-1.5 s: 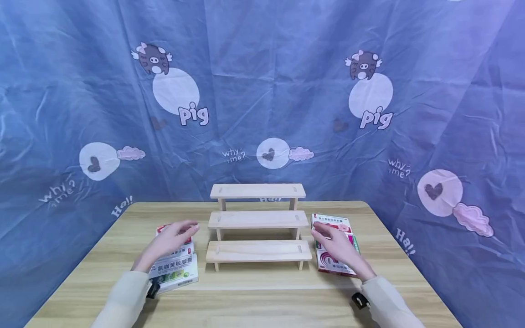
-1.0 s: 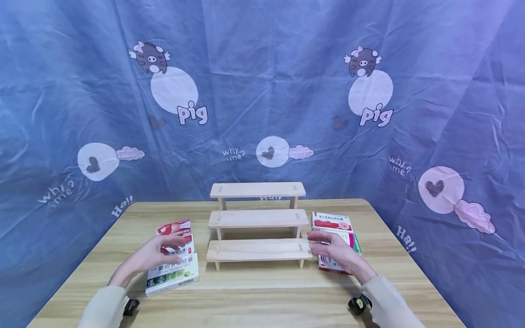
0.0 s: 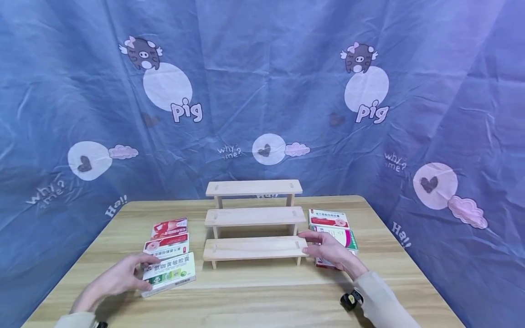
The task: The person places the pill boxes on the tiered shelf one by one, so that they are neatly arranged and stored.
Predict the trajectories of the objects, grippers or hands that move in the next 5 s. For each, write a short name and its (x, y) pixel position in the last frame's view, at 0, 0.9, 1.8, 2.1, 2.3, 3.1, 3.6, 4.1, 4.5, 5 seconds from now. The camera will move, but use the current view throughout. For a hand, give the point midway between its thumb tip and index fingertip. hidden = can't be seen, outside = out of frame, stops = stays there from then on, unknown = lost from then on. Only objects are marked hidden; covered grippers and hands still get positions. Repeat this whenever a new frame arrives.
white and green pill box: (169, 273) (169, 273) (177, 226) (184, 211) (189, 205) (221, 190) (239, 185) (252, 181) (261, 182) (270, 183)
left hand: (158, 280) (155, 282) (163, 235) (170, 222) (176, 217) (208, 201) (226, 194) (240, 190) (251, 189) (260, 186)

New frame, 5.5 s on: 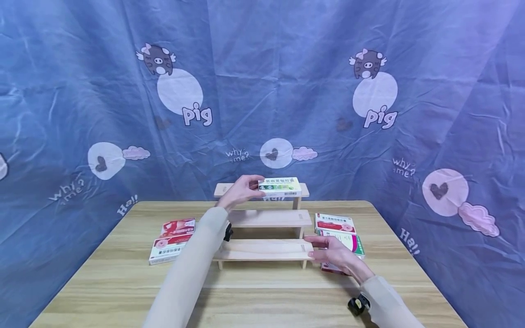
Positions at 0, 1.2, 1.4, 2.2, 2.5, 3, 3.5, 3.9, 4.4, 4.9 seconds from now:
left hand: (270, 188) (271, 184) (271, 185) (270, 184) (265, 178) (252, 183) (232, 197) (216, 210) (191, 228) (177, 238)

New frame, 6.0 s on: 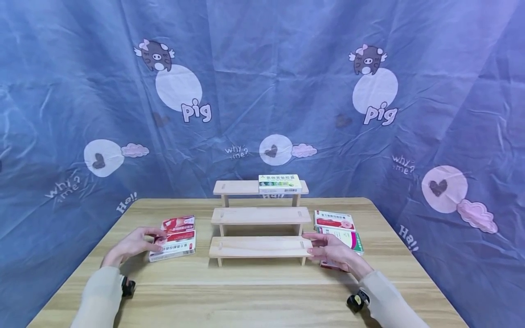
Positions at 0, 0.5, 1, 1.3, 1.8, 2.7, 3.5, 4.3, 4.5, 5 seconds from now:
white and red pill box: (172, 245) (174, 246) (175, 248) (176, 248) (175, 249) (176, 227) (184, 206) (202, 191) (207, 189) (219, 183)
left hand: (165, 247) (165, 250) (163, 254) (162, 256) (161, 255) (163, 236) (172, 216) (191, 201) (196, 198) (206, 191)

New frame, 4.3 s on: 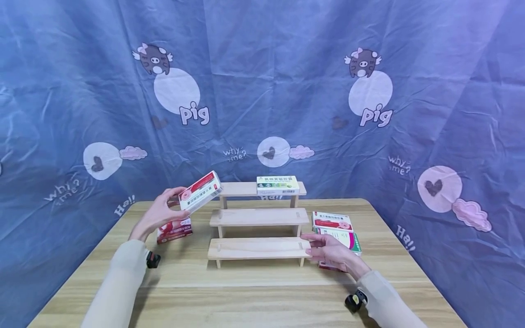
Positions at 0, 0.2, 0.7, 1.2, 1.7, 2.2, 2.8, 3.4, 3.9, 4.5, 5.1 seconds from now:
white and red pill box: (200, 192) (205, 190) (217, 185) (229, 183) (234, 184) stops
left hand: (189, 203) (195, 200) (205, 193) (216, 190) (222, 188) (224, 188) (223, 186) (224, 184) (224, 185) (223, 184) (214, 183)

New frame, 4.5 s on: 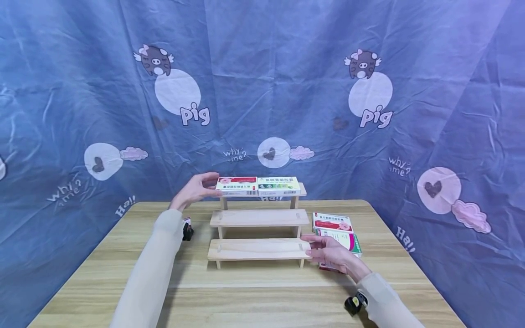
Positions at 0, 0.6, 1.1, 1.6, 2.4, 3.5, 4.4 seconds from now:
small red pill box: (186, 224) (186, 224) (186, 224) (186, 224) (186, 224) (174, 230) (180, 231)
left hand: (223, 184) (214, 183) (205, 195) (197, 210) (179, 224) (170, 232) (170, 236)

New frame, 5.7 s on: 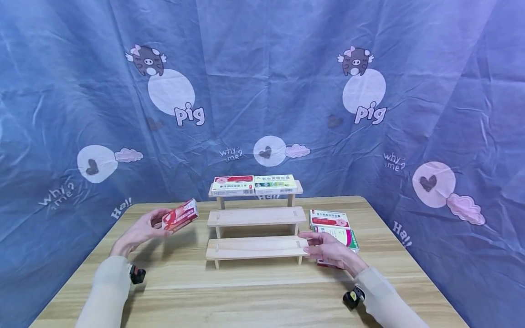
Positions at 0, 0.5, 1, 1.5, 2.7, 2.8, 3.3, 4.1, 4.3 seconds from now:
small red pill box: (180, 217) (186, 217) (193, 215) (201, 216) (220, 216) (222, 217) (228, 216) stops
left hand: (172, 225) (177, 224) (185, 221) (192, 223) (211, 221) (212, 220) (218, 217) (222, 216) (222, 216)

